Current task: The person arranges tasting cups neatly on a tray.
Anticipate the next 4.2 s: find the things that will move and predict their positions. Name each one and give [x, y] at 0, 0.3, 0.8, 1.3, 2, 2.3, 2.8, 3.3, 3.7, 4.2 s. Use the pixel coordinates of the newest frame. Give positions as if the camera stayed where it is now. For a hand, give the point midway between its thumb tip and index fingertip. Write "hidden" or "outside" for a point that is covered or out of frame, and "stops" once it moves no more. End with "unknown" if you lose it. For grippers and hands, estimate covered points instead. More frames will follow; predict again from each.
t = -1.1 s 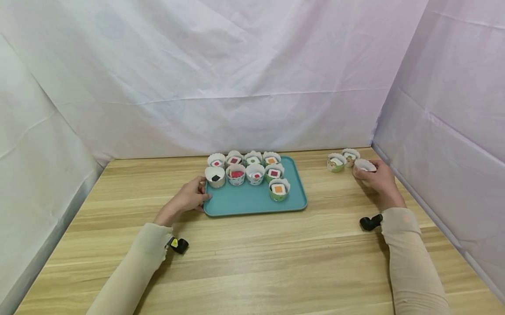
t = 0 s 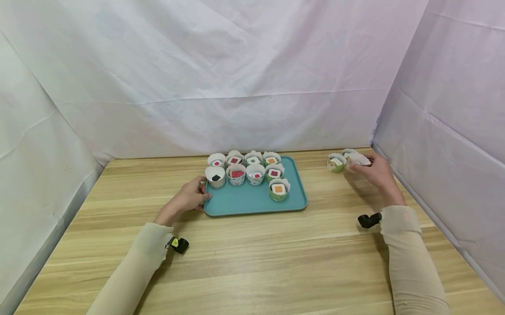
white paper cup with red-centered sample: [358, 162] [353, 160] [345, 158] [332, 157] [307, 163] [298, 167] [280, 172] [267, 177] [262, 179] [260, 182]
right hand: [356, 161] [350, 159] [343, 156] [331, 155] [305, 162] [295, 165] [279, 169] [263, 175] [258, 177] [256, 180]

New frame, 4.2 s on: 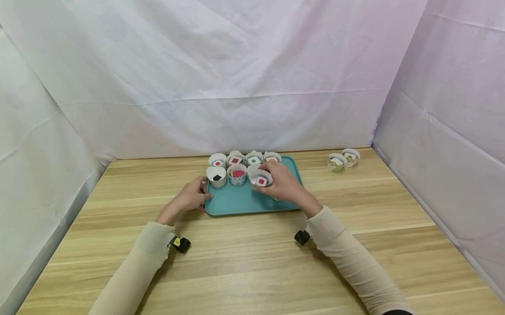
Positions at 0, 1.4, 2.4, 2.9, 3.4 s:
right hand: [257, 179] [256, 188] [257, 188] [258, 186] [267, 176]

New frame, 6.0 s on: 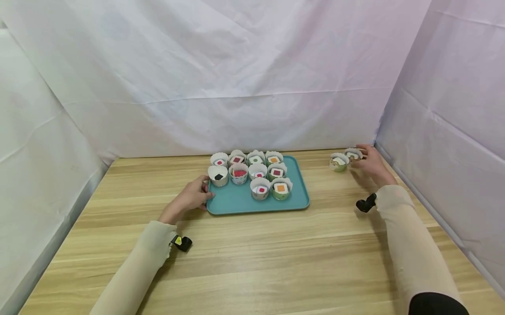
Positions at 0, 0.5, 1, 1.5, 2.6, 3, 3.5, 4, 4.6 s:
green paper cup with green-dotted sample: [353, 156] [354, 156] [354, 157] [358, 156] [348, 146] [337, 146] [319, 148] [300, 154] [276, 160]
right hand: [356, 154] [355, 154] [356, 155] [359, 154] [349, 142] [338, 142] [319, 145] [299, 152] [274, 157]

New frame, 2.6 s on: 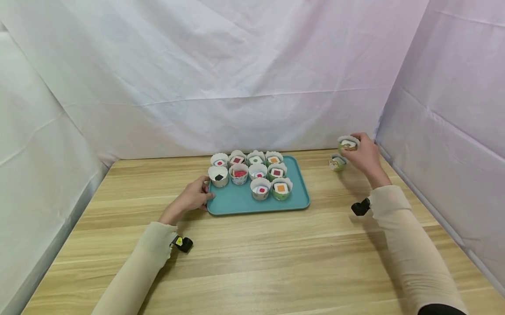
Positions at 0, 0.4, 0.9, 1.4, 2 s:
green paper cup with green-dotted sample: [348, 145] [337, 146] [319, 148] [300, 154] [276, 160]
right hand: [349, 141] [337, 141] [319, 145] [298, 152] [274, 157]

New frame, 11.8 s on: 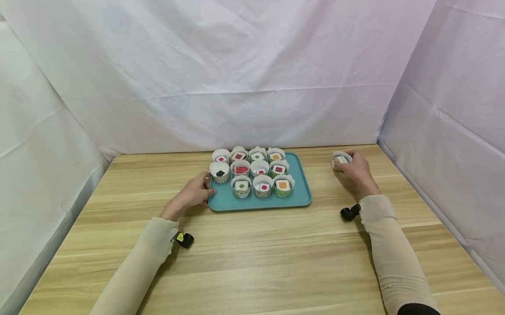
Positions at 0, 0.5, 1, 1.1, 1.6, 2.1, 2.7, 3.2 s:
green paper cup with white sample: [341, 160] [340, 157] [335, 151] [333, 150] [326, 146] [312, 149] [296, 157] [276, 163]
right hand: [342, 159] [341, 154] [335, 148] [334, 148] [326, 144] [312, 147] [294, 155] [274, 161]

